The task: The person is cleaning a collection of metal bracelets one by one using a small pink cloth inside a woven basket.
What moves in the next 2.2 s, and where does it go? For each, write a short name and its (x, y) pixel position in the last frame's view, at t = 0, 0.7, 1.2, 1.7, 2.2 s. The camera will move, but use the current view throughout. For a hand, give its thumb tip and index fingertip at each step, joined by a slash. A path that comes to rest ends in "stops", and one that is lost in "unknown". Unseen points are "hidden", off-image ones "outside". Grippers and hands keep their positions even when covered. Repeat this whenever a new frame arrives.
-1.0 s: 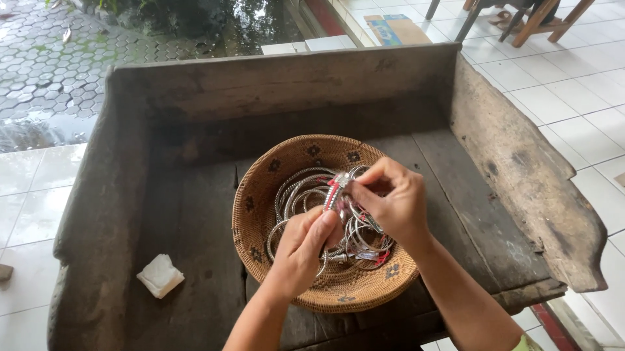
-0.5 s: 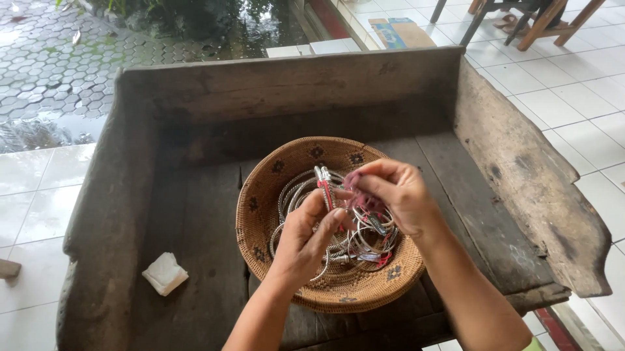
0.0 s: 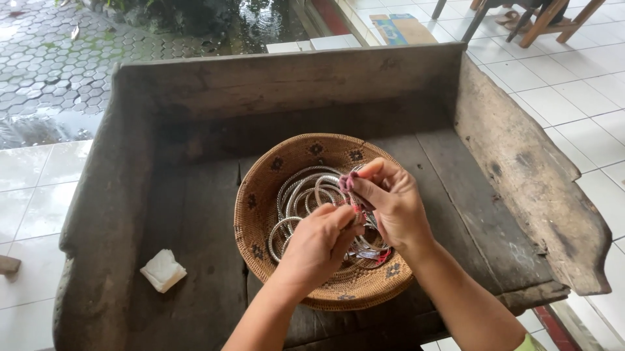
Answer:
silver bracelets bundled with red tie: (351, 201) (339, 185) (330, 182) (333, 182) (325, 179)
small pink cloth: (349, 181) (352, 184) (338, 192) (351, 186) (337, 195)
left hand: (355, 230)/(359, 229) (345, 214)/(348, 220) (347, 215)/(351, 209) (338, 211)/(340, 211) (343, 213)/(343, 209)
right hand: (351, 183)/(357, 178) (350, 184)/(351, 172) (341, 191)/(348, 181) (356, 181)/(356, 174) (343, 191)/(349, 185)

